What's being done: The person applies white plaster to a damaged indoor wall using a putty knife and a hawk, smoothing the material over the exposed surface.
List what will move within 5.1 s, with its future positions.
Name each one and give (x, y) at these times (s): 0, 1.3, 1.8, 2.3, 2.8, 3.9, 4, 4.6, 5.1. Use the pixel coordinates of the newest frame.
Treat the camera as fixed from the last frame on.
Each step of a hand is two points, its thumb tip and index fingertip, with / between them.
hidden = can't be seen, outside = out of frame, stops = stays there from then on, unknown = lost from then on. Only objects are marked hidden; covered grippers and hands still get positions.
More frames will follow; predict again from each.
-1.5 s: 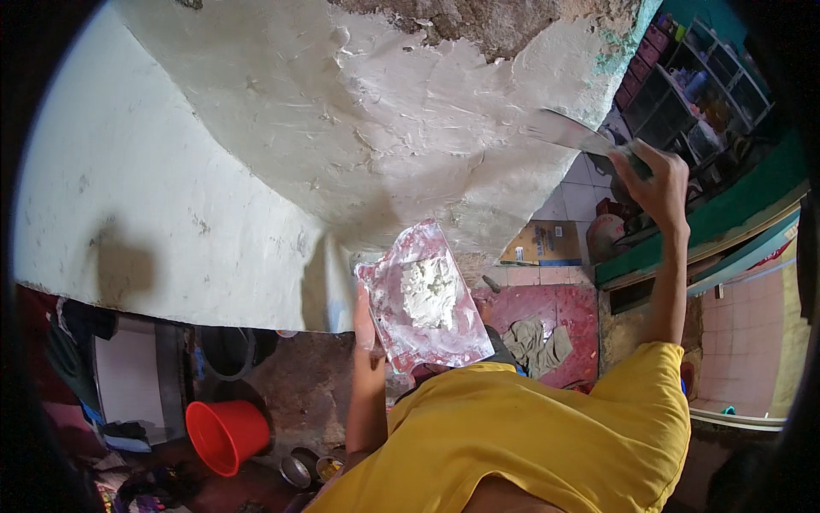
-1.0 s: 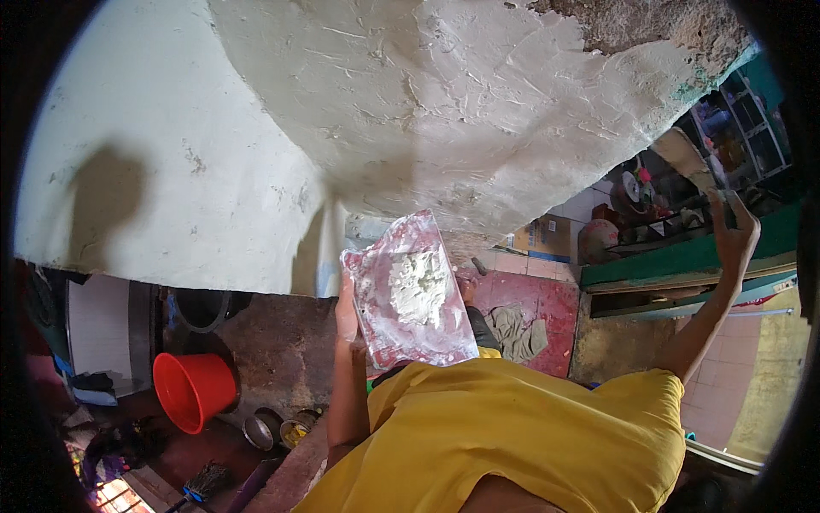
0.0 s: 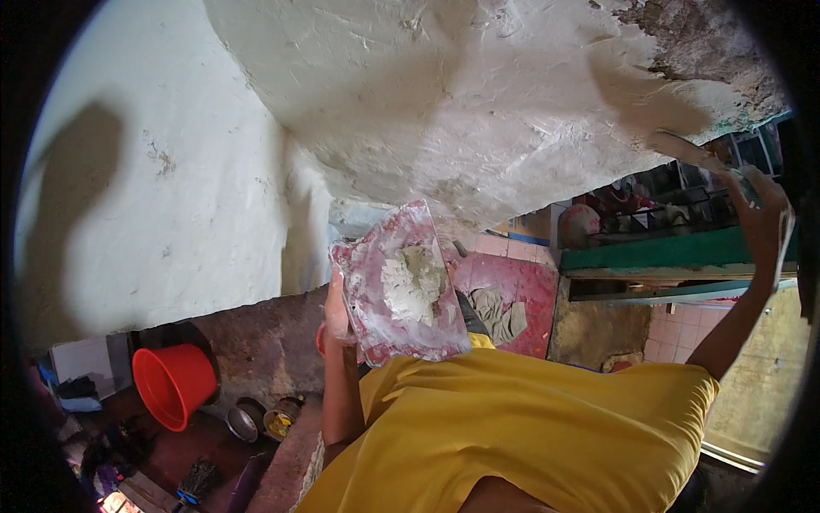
red plaster tray: (404, 287) (384, 305) (372, 329) (370, 331) (366, 326) (367, 339) (367, 340) (366, 329) (370, 303)
green-handled putty knife: (705, 159) (432, 273) (464, 246) (440, 245) (400, 265) (441, 258) (438, 259) (427, 286) (424, 285)
left hand: (334, 269)/(359, 249) (326, 301)/(330, 272) (324, 294)/(336, 281) (313, 304)/(322, 285) (311, 308)/(322, 287) (334, 293)/(348, 286) (331, 297)/(345, 289) (326, 288)/(338, 279) (323, 290)/(338, 281)
right hand: (736, 180)/(747, 167) (455, 261)/(451, 253) (484, 228)/(482, 212) (459, 237)/(457, 225) (446, 260)/(422, 259) (461, 239)/(458, 223) (458, 243)/(454, 230) (444, 269)/(443, 260) (447, 286)/(444, 271)

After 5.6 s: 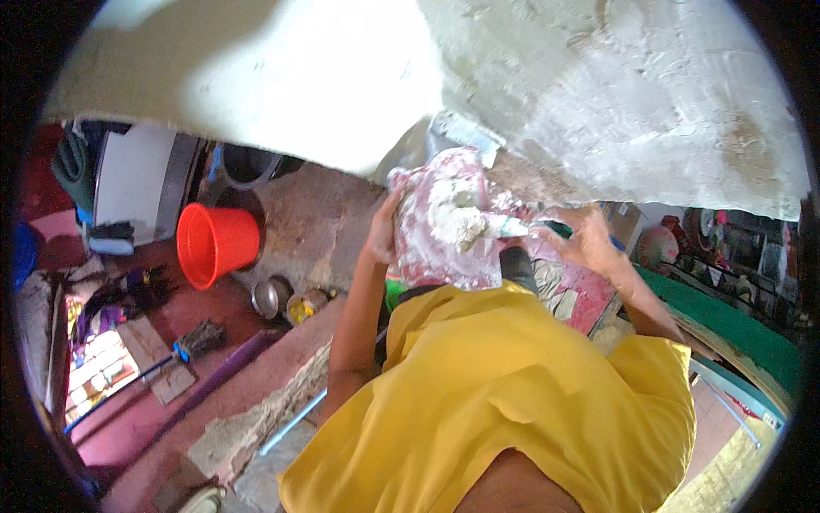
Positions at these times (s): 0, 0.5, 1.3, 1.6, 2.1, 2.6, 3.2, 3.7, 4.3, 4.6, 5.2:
red plaster tray: (447, 219) (458, 196) (477, 178) (473, 180) (486, 193) (575, 283) (632, 325) (682, 338) (694, 335) (690, 332) (696, 326)
green-handled putty knife: (512, 227) (550, 218) (622, 199) (613, 177) (699, 248) hidden hidden hidden hidden hidden hidden
left hand: (403, 185)/(426, 182) (395, 170)/(423, 160) (378, 147)/(437, 133) (375, 147)/(430, 135) (382, 148)/(451, 140) (509, 198)/(561, 215) (606, 229)/(635, 246) (674, 229)/(696, 247) (689, 212)/(701, 223) (689, 208)/(702, 231) (699, 206)/(706, 215)
right hand: (543, 234)/(547, 218) (552, 254)/(579, 209) (642, 237)/(677, 229) (623, 235)/(662, 207) (710, 297)/(731, 278) unknown

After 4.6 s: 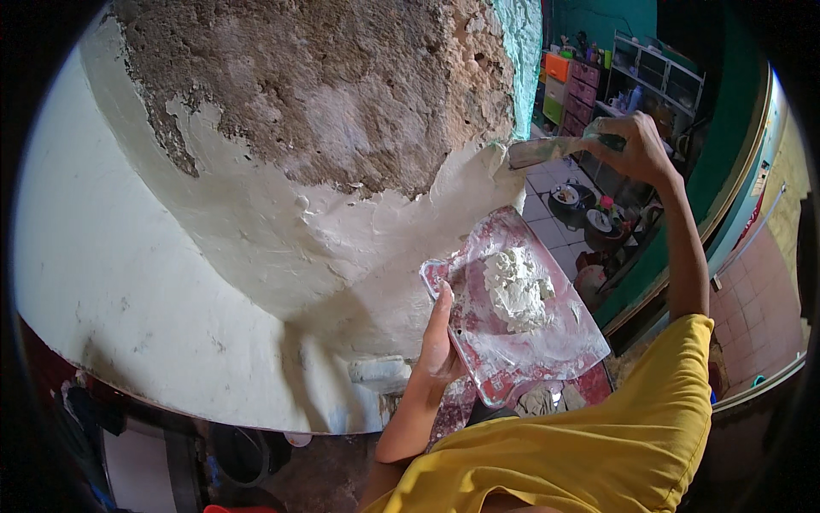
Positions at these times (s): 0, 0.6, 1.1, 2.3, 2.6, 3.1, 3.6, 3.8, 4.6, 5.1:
green-handled putty knife: (561, 146) (549, 123) (556, 145) (518, 152) (515, 117) (519, 127) (547, 191) (542, 185) (534, 90) (527, 147)
right hand: (589, 146)/(595, 131) (577, 111)/(586, 83) (588, 142)/(595, 122) (555, 151)/(568, 126) (553, 110)/(566, 87) (560, 122)/(570, 104) (576, 187)/(587, 171) (564, 185)/(578, 170) (567, 99)/(574, 83) (564, 148)/(580, 135)

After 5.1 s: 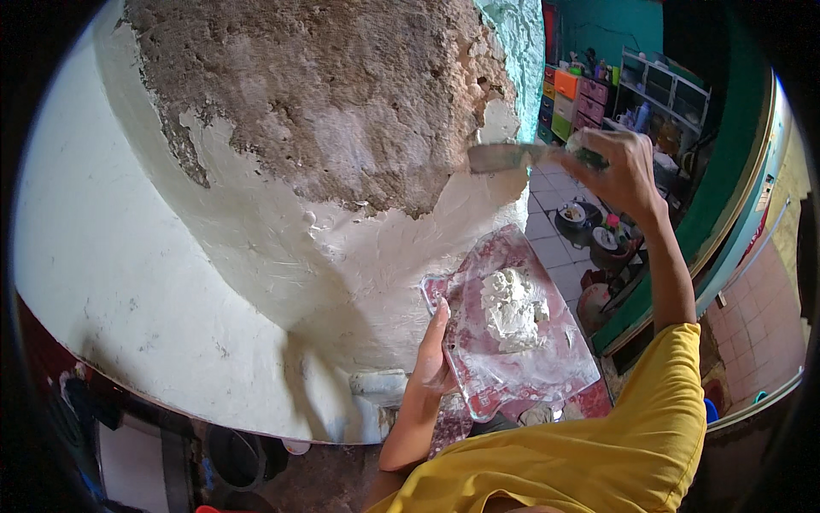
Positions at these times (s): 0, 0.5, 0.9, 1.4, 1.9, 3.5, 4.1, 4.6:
green-handled putty knife: (528, 155) (543, 98) (540, 131) (571, 123) (540, 134) (561, 135) (546, 166) (518, 186)
right hand: (562, 156)/(577, 143) (578, 114)/(592, 100) (560, 141)/(570, 128) (589, 133)/(593, 121) (564, 147)/(575, 138) (575, 151)/(583, 142) (560, 181)/(564, 185) (535, 200)/(554, 195)

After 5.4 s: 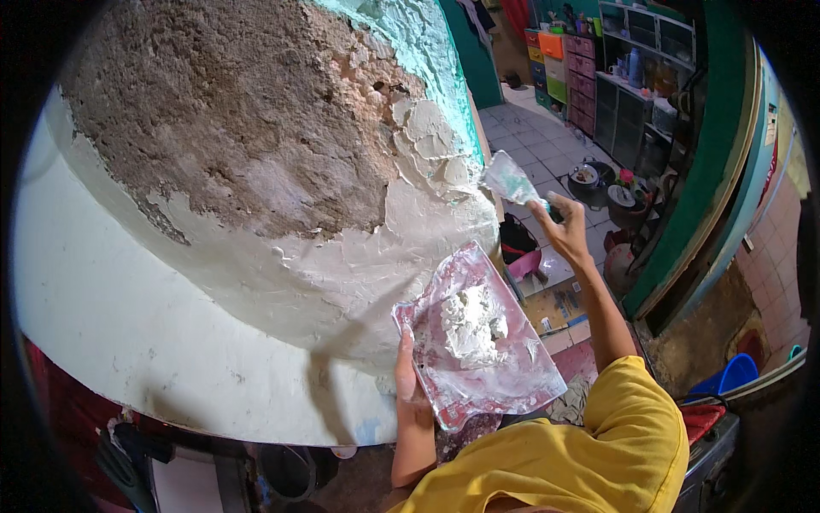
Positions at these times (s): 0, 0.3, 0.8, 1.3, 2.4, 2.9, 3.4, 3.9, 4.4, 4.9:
red plaster tray: (474, 337) (475, 353) (446, 372) (442, 411) (436, 372) stops
green-handled putty knife: (523, 191) (511, 290) (536, 321) (540, 330) (530, 223) (510, 201) (493, 209) (507, 216) (491, 220) (488, 209)
left hand: (405, 331)/(432, 309) (411, 338)/(433, 318) (387, 357)/(412, 336) (409, 354)/(432, 346) (376, 347)/(401, 330) (378, 356)/(401, 337) (387, 352)/(411, 334) (384, 350)/(409, 332) unknown
right hand: (531, 204)/(538, 208) (527, 290)/(537, 297) (551, 323)/(561, 310) (572, 321)/(556, 297) (544, 245)/(527, 250) (527, 220)/(519, 226) (512, 226)/(509, 230) (524, 235)/(520, 240) (511, 241)/(510, 241) (508, 228)/(504, 229)

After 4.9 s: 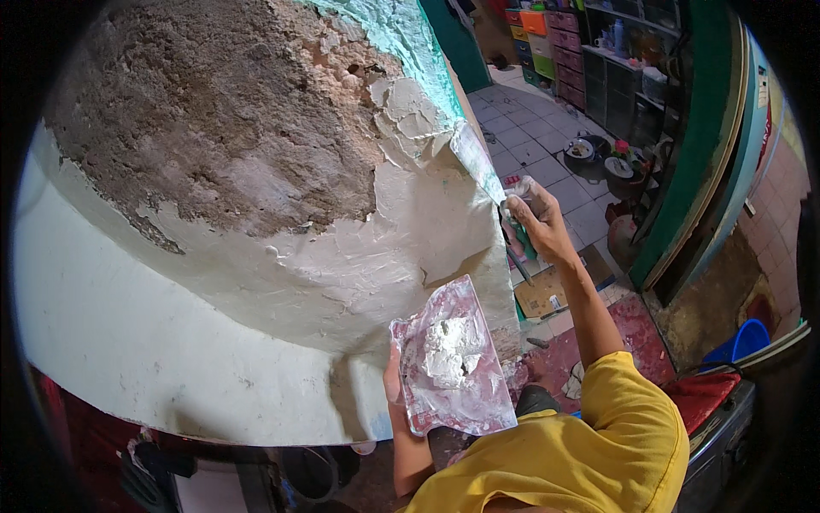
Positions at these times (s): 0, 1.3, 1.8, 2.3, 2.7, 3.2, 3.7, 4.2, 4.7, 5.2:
red plaster tray: (452, 359) (441, 370) (422, 381) (438, 371) (458, 361) (458, 363) (456, 368) (432, 379) (426, 387) (433, 385)
green-handled putty knife: (489, 182) (510, 320) (543, 179) (508, 132) (504, 97) (491, 119) (490, 59) (528, 186) (510, 170) (501, 197)
left hand: (393, 341)/(422, 320) (385, 354)/(403, 328) (361, 372)/(378, 350) (378, 373)/(382, 343) (392, 368)/(405, 340) (396, 372)/(410, 344) (398, 383)/(409, 354) (377, 391)/(392, 357) (369, 394)/(385, 364) (378, 396)/(388, 370)
right hand: (512, 199)/(508, 202) (537, 320)/(529, 307) (595, 173)/(561, 161) (554, 104)/(518, 105) (557, 60)/(517, 64) (524, 80)/(494, 91) (526, 34)/(505, 17) (540, 222)/(534, 187) (515, 212)/(519, 177) (514, 233)/(512, 201)

